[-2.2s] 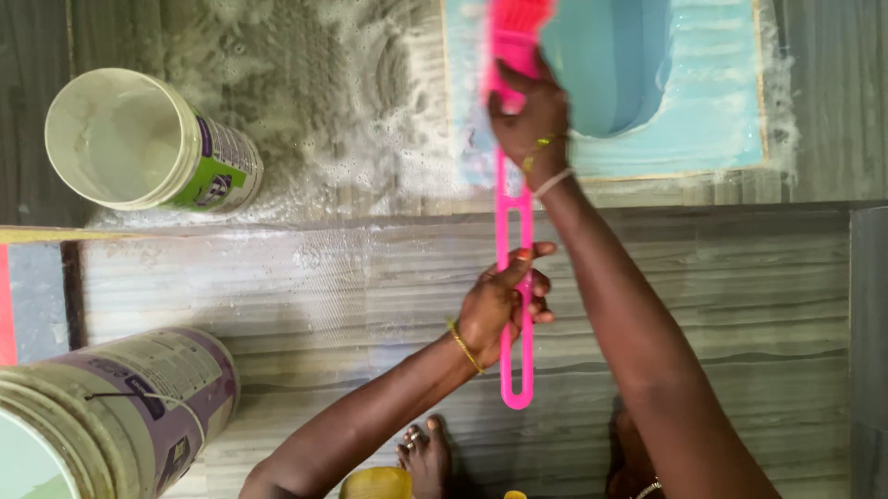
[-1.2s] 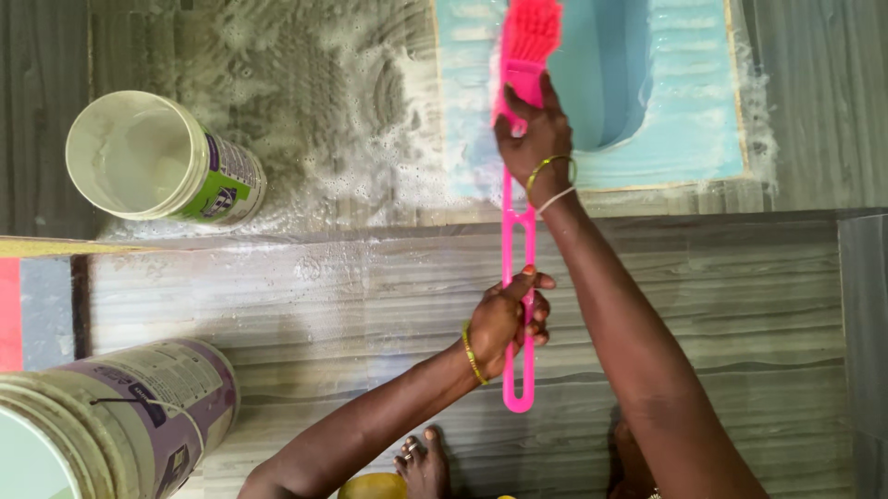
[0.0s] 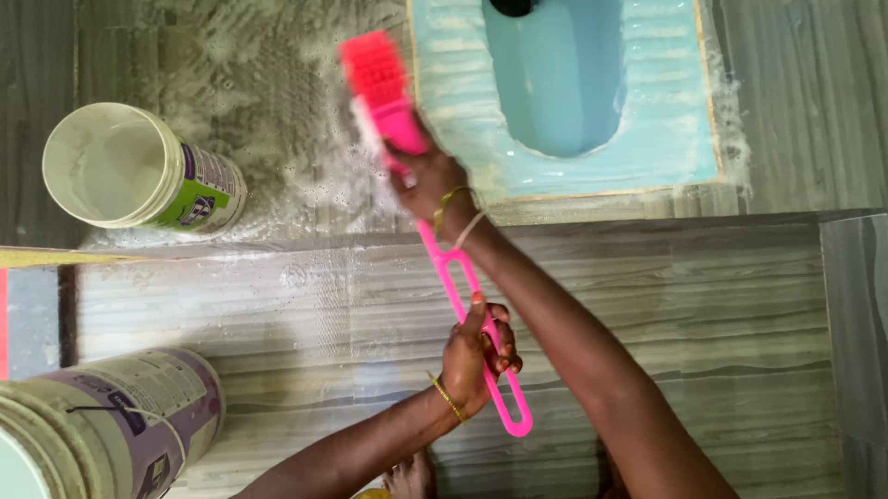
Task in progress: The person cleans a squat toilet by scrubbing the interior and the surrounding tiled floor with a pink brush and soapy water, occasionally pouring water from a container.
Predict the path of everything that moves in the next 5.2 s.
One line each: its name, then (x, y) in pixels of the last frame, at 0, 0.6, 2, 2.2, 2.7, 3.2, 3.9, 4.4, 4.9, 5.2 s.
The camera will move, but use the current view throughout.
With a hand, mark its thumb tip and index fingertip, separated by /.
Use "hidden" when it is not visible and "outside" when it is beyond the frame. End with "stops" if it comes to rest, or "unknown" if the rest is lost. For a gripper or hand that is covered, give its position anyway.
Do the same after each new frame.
pink toilet brush: (431, 229) (509, 253) (489, 205) (457, 199) (429, 172) (445, 150) (488, 109) (486, 126) (498, 132) (497, 131)
left hand: (472, 293)/(504, 320) (519, 322)/(539, 360) (505, 279)/(530, 300) (485, 272)/(495, 270) (470, 257)/(474, 246) (475, 239)/(476, 234) (525, 203)/(528, 208) (531, 209)/(539, 216) (545, 220)/(549, 223) (532, 213)/(539, 219)
right hand: (397, 173)/(387, 145) (484, 179)/(486, 145) (451, 141)/(477, 90) (427, 130)/(426, 98) (396, 113)/(386, 86) (417, 85)/(413, 57) (449, 48)/(450, 21) (440, 74)/(432, 45) (453, 75)/(445, 46) (455, 69)/(450, 42)

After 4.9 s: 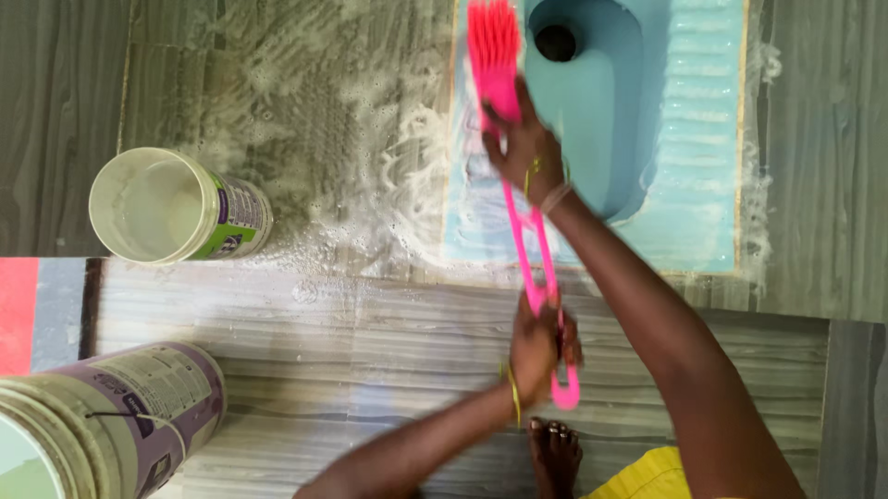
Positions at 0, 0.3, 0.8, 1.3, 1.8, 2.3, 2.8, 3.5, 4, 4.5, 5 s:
pink toilet brush: (523, 198) (522, 196) (532, 207) (504, 205) (517, 194) (516, 180) (514, 112) (545, 58) (516, 75) (505, 115) (506, 121)
left hand: (554, 297)/(557, 298) (543, 286)/(549, 289) (542, 307)/(548, 311) (524, 304)/(528, 314) (538, 292)/(542, 289) (538, 281)/(535, 263) (533, 190)/(532, 182) (554, 136)/(550, 131) (545, 147)/(541, 146) (525, 189)/(524, 196) (525, 219)/(527, 219)
right hand: (489, 131)/(486, 99) (491, 124)/(492, 96) (511, 139)/(515, 107) (478, 139)/(478, 107) (493, 120)/(493, 90) (489, 104)/(488, 74) (490, 80)/(525, 42) (537, 26)/(567, 3) (491, 28)/(513, 7) (479, 70)/(513, 23) (480, 99)/(515, 48)

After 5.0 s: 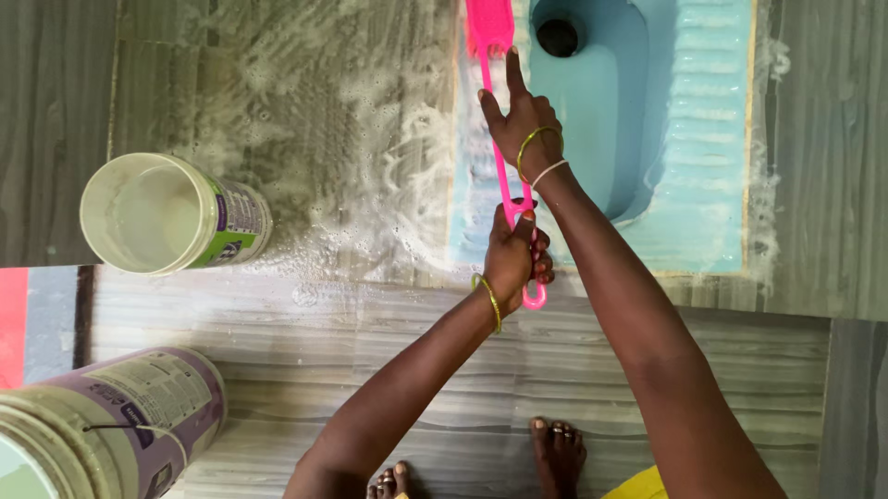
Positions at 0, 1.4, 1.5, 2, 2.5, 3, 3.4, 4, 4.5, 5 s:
pink toilet brush: (506, 122) (524, 232) (518, 178) (502, 271) (491, 262) (497, 235) (484, 121) (484, 92) (467, 101) (462, 158)
left hand: (525, 222)/(528, 222) (530, 345)/(542, 333) (520, 284)/(531, 276) (497, 379)/(507, 373) (487, 365)/(493, 361) (476, 354)/(481, 344) (466, 231)/(468, 234) (468, 201)/(466, 201) (459, 219)/(461, 216) (438, 270)/(413, 234)
right hand: (479, 99)/(516, 46) (506, 227)/(549, 170) (502, 168)/(546, 118) (493, 263)/(487, 247) (476, 246)/(481, 235) (480, 233)/(490, 222) (478, 115)/(474, 100) (482, 88)/(476, 72) (469, 105)/(453, 80) (460, 154)/(445, 134)

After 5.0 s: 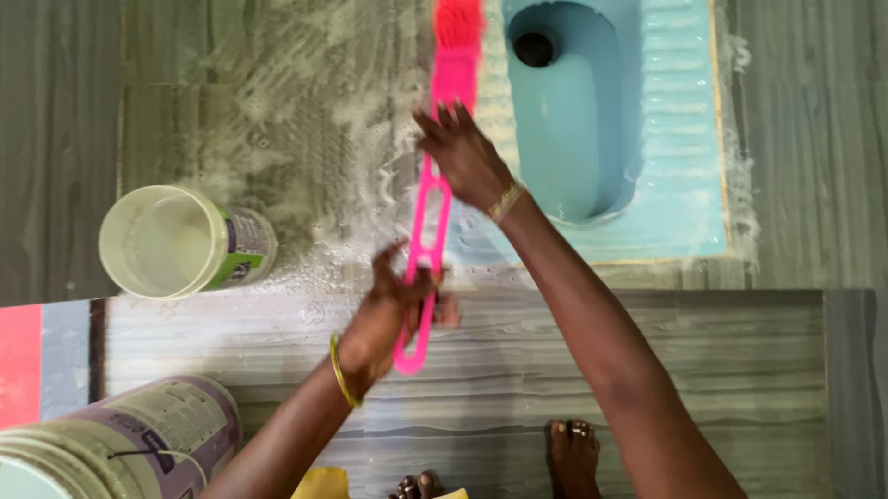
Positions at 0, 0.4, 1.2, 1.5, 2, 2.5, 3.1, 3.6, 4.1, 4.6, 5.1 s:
pink toilet brush: (440, 166) (476, 232) (472, 194) (480, 156) (502, 176) (503, 182) (495, 158) (466, 183) (465, 204) (471, 225) (479, 230)
left hand: (427, 272)/(401, 242) (517, 410)/(515, 389) (510, 262)/(490, 263) (523, 228)/(511, 217) (546, 236)/(531, 234) (548, 253)/(533, 254) (542, 241)/(534, 234) (508, 266)/(506, 258) (505, 286)/(502, 280) (498, 318)/(500, 311) (499, 324)/(499, 320)
right hand: (439, 163)/(423, 145) (472, 209)/(463, 210) (464, 175)/(456, 166) (474, 141)/(447, 125) (488, 159)/(469, 136) (492, 169)/(469, 139) (482, 148)/(463, 118) (459, 170)/(436, 143) (461, 189)/(434, 163) (466, 216)/(444, 187) (468, 216)/(453, 197)

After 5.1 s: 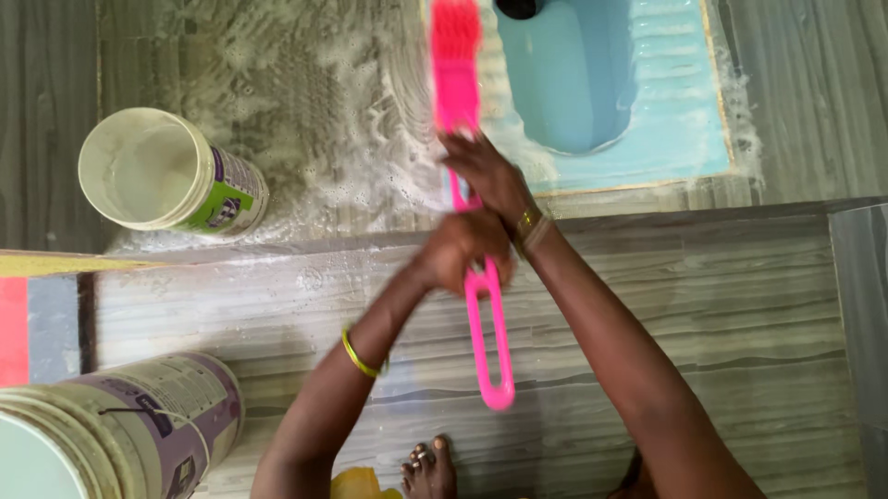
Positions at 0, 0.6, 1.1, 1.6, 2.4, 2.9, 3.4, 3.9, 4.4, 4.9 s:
pink toilet brush: (468, 191) (483, 145) (501, 142) (514, 133) (487, 102) (509, 94) (525, 154) (517, 174) (517, 226) (601, 256)
left hand: (496, 282)/(495, 277) (536, 230)/(524, 225) (553, 207)/(537, 204) (566, 207)/(556, 199) (560, 179)/(546, 147) (510, 133)/(502, 36) (542, 192)/(527, 124) (530, 215)/(509, 151) (532, 259)/(508, 196) (611, 284)/(596, 221)
right hand: (457, 183)/(440, 164) (473, 151)/(457, 123) (488, 131)/(472, 114) (486, 128)/(478, 95) (568, 129)/(570, 91) (610, 220)/(606, 154) (626, 273)/(632, 212) (636, 272)/(625, 223) (631, 312)/(615, 261) (702, 367)/(694, 307)

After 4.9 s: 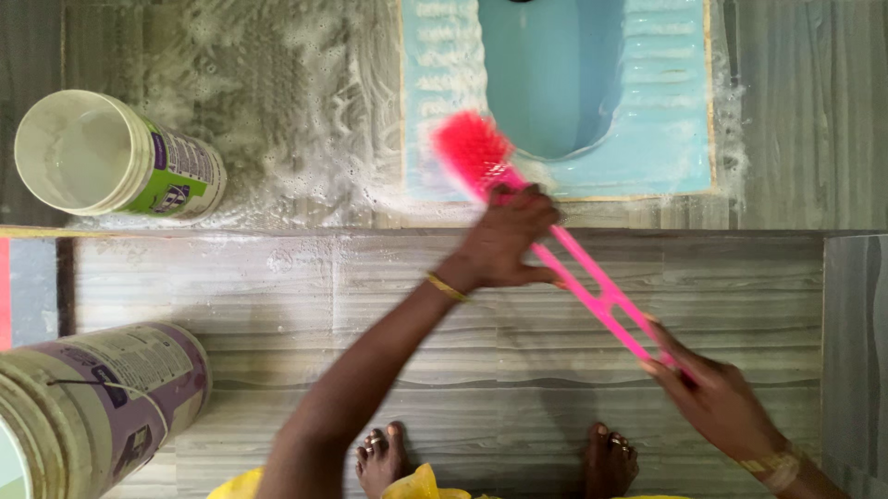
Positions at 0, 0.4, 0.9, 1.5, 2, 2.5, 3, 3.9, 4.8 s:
pink toilet brush: (559, 252) (637, 264) (641, 265) (701, 269) (671, 259) (626, 238) (573, 205) (625, 247) (548, 235)
left hand: (562, 283)/(555, 216) (628, 295)/(628, 226) (640, 299)/(636, 231) (697, 303)/(696, 230) (669, 290)/(655, 223) (632, 273)/(611, 200) (588, 239)/(550, 180) (591, 253)/(567, 201) (522, 239)/(497, 185)
right hand: (651, 376)/(651, 313) (701, 389)/(708, 337) (706, 388)/(714, 336) (760, 397)/(767, 345) (750, 369)/(755, 307) (719, 340)/(718, 282) (670, 307)/(675, 235) (589, 267)/(585, 201) (524, 258)/(525, 193)

